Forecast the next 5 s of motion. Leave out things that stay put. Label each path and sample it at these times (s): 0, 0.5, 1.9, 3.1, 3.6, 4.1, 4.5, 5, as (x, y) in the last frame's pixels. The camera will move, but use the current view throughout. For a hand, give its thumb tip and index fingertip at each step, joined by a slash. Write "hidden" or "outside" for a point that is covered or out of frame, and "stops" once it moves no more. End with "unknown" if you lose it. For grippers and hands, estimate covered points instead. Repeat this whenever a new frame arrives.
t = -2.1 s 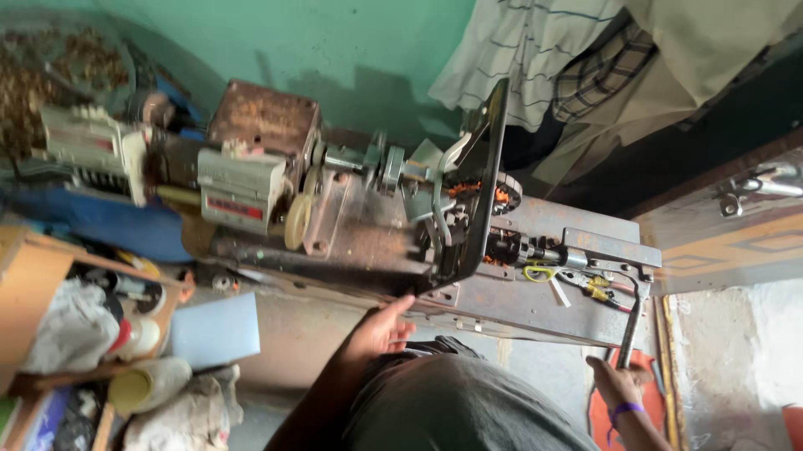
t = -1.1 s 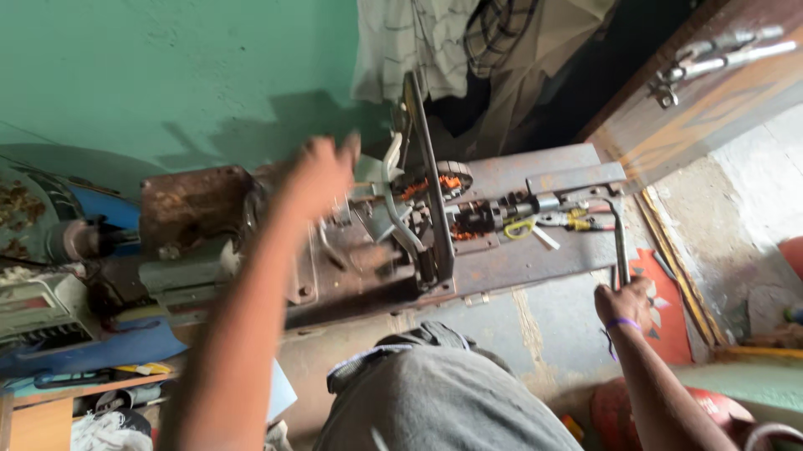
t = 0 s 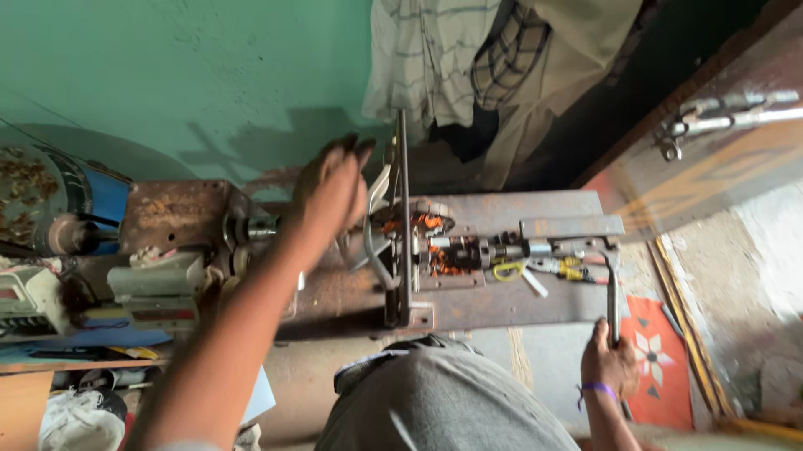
bent metal lever handle: (612, 307) (641, 303) (636, 298) (641, 296) (639, 296) stops
left hand: (351, 187)/(355, 174) (385, 287)/(386, 269) (386, 257)/(385, 250) (395, 264)/(392, 248) (392, 270)/(398, 252) (397, 266)/(398, 249) (396, 275)/(397, 254) (400, 264)/(403, 251)
right hand: (601, 321)/(609, 342) (648, 309)/(657, 332) (651, 299)/(670, 321) (655, 303)/(657, 332) stops

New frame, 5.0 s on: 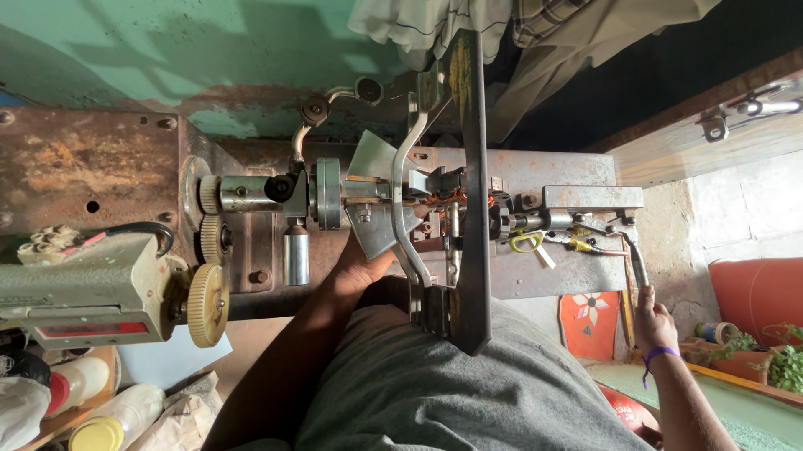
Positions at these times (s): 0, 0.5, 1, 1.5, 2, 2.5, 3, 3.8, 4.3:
bent metal lever handle: (640, 272) (630, 275) (604, 275) stops
round stator with copper windings: (460, 189) (460, 189) (460, 189) (440, 187) (440, 187) (436, 189) stops
left hand: (409, 226)/(412, 209) (397, 220)/(400, 204) (406, 227)/(402, 203) (402, 227)/(401, 195) (405, 224)/(402, 201) (405, 225)/(403, 209) (374, 320)/(377, 308) (410, 188)/(383, 189) (345, 245)/(343, 261)
right hand: (649, 284)/(644, 308) (637, 292)/(630, 317) (530, 267)/(563, 231) (430, 243)/(403, 201) (434, 239)/(416, 198) (408, 218)/(402, 173) (411, 219)/(403, 172) (418, 213)/(401, 179) (422, 236)/(401, 167)

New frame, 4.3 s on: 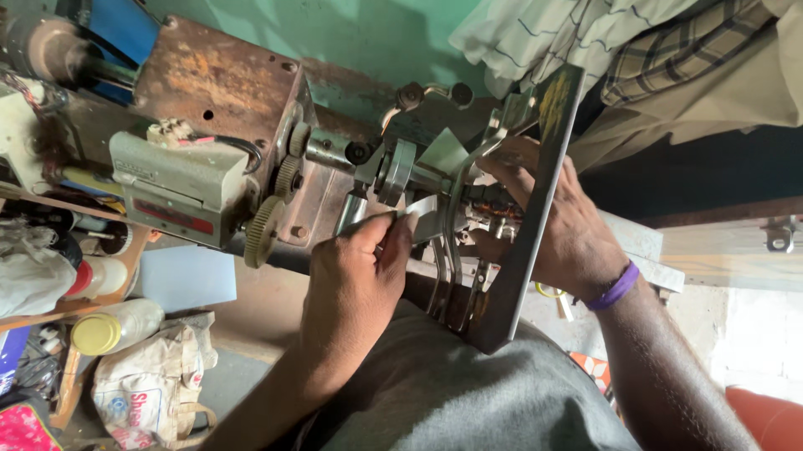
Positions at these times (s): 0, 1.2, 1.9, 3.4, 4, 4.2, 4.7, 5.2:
metal winding flyer arm with counterweight: (368, 163) (368, 163) (368, 163) (414, 113) (375, 160) (373, 160) (362, 195) (367, 171)
round stator with copper windings: (501, 203) (503, 204) (502, 203) (508, 212) (524, 195) (512, 198) (500, 199) (504, 196)
left hand: (412, 224)/(404, 239) (441, 219)/(428, 254) (449, 198)/(430, 225) (462, 145)/(457, 98) (476, 202)/(460, 191) (406, 295)/(412, 283) (425, 40)/(431, 60) (461, 248)/(428, 227)
right hand: (478, 242)/(484, 171) (472, 261)/(474, 220) (472, 261)/(472, 221) (484, 230)/(486, 193) (488, 222)/(484, 184) (484, 222)/(485, 184) (478, 225)/(477, 189) (479, 223)/(482, 197)

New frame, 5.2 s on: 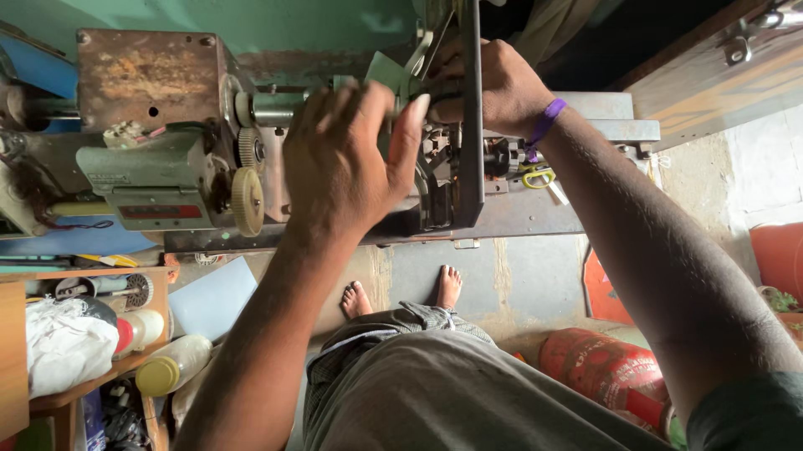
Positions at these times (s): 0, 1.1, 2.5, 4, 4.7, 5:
metal winding flyer arm with counterweight: (320, 100) (326, 103) (326, 103) (340, 104) (328, 114) (328, 114)
round stator with copper windings: (453, 90) (446, 81) (472, 109) stops
left hand: (418, 125)/(387, 123) (331, 274)/(321, 243) outside (392, 235)/(377, 247) (392, 230)/(354, 249) (394, 230)/(355, 248)
right hand: (440, 122)/(433, 96) (435, 113)/(425, 66) (418, 218)/(400, 225) (284, 72)/(263, 38) (431, 289)/(423, 274) (523, 171)/(497, 155)

